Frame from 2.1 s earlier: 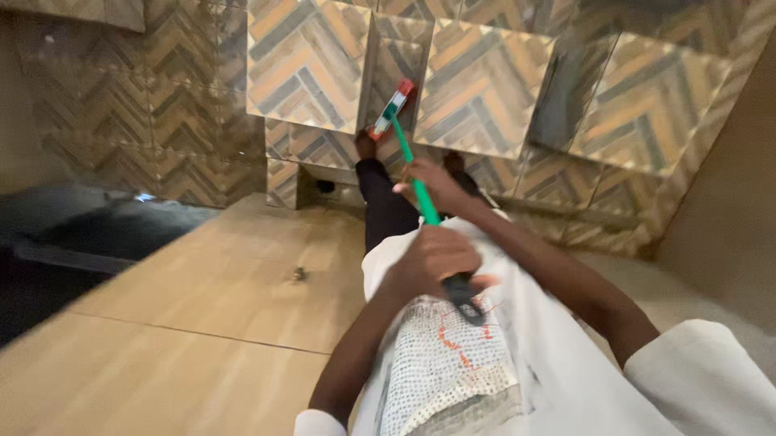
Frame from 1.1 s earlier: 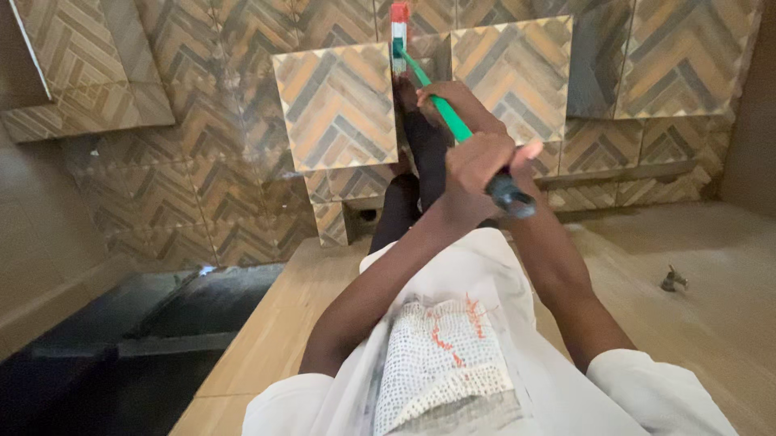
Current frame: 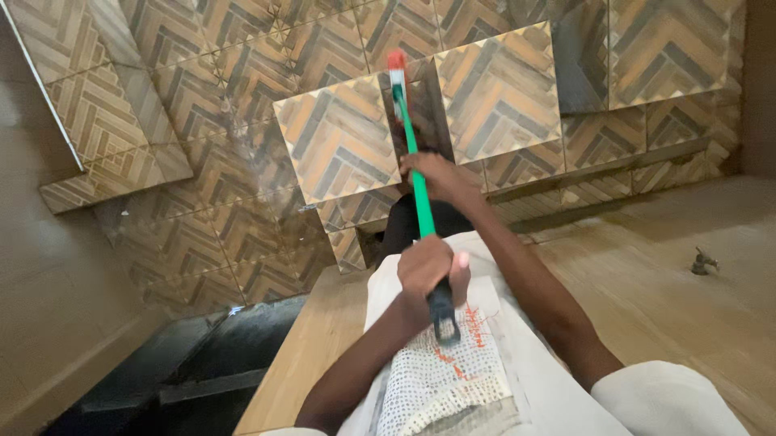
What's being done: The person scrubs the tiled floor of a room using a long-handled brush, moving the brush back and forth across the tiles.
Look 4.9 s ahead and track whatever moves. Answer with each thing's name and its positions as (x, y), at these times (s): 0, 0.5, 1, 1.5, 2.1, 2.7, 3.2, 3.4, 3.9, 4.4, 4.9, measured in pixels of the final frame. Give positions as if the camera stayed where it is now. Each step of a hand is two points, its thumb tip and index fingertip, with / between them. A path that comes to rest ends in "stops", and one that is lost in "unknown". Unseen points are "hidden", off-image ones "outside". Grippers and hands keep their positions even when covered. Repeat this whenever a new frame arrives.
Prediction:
green-handled floor brush with red and white head: (417, 177) (413, 89) (609, 140) outside outside outside outside outside outside outside outside
left hand: (461, 247)/(447, 275) (420, 128)/(417, 152) outside outside outside outside outside outside outside outside outside
right hand: (416, 186)/(408, 173) (394, 110)/(397, 89) (549, 146)/(537, 133) outside (737, 152)/(734, 149) (730, 129)/(719, 125) (729, 29)/(747, 7) (727, 34)/(741, 22) (729, 152)/(742, 148) outside outside

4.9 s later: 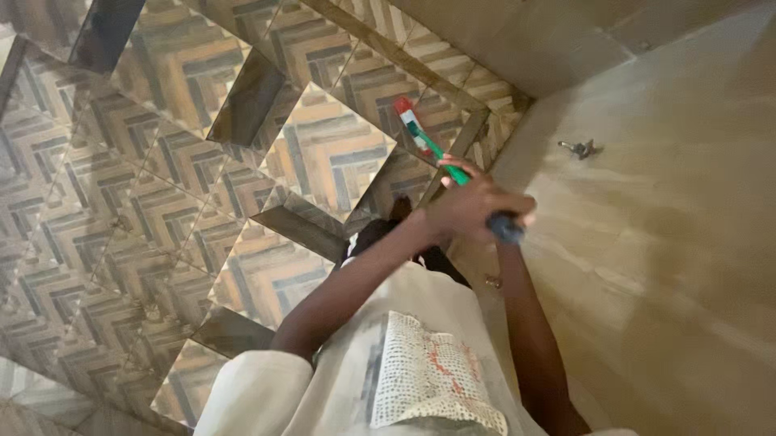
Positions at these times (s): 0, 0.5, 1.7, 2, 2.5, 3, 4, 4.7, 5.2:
green-handled floor brush with red and white head: (453, 171) (481, 76) (516, 12) outside outside outside (291, 44) (269, 38) outside
left hand: (520, 224)/(511, 221) (528, 122)/(532, 96) outside outside outside (341, 4)/(340, 6) (329, 20)/(330, 26) (317, 16)/(317, 19) outside
right hand: (456, 197)/(453, 172) (574, 44)/(573, 22) outside outside outside outside outside outside outside

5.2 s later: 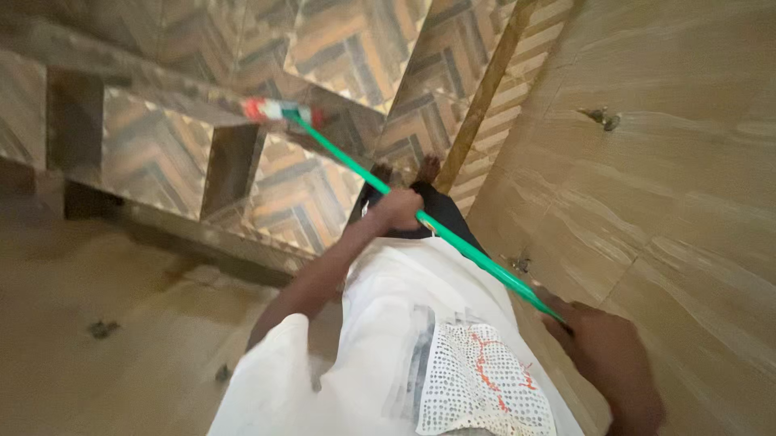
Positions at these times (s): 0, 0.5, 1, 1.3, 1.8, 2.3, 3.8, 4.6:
green-handled floor brush with red and white head: (406, 206) (498, 233) (538, 200) (554, 100) outside outside outside outside
left hand: (418, 222)/(408, 216) (502, 257)/(500, 246) (525, 223)/(525, 215) (539, 139)/(540, 131) (545, 22)/(541, 22) outside outside outside
right hand: (544, 323)/(540, 289) (599, 375)/(602, 344) (632, 357)/(640, 331) (652, 243)/(665, 221) (746, 35)/(734, 15) outside outside outside

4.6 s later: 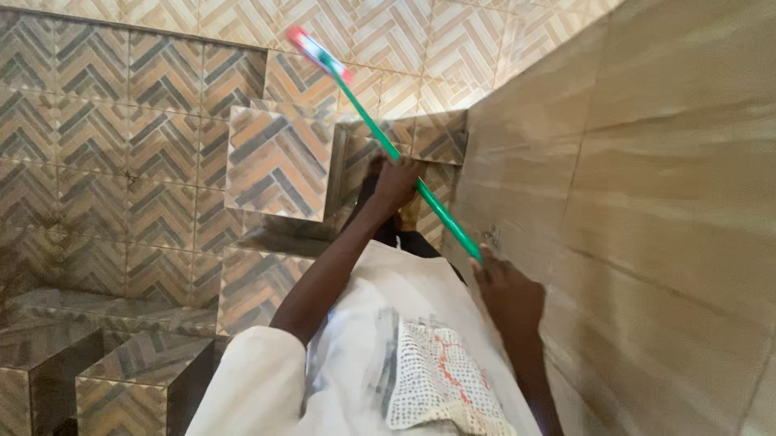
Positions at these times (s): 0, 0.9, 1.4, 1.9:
green-handled floor brush with red and white head: (398, 159) (417, 64) outside outside
left hand: (416, 188)/(416, 175) (416, 79)/(412, 76) outside outside
right hand: (473, 270)/(484, 251) (520, 126)/(525, 123) outside outside

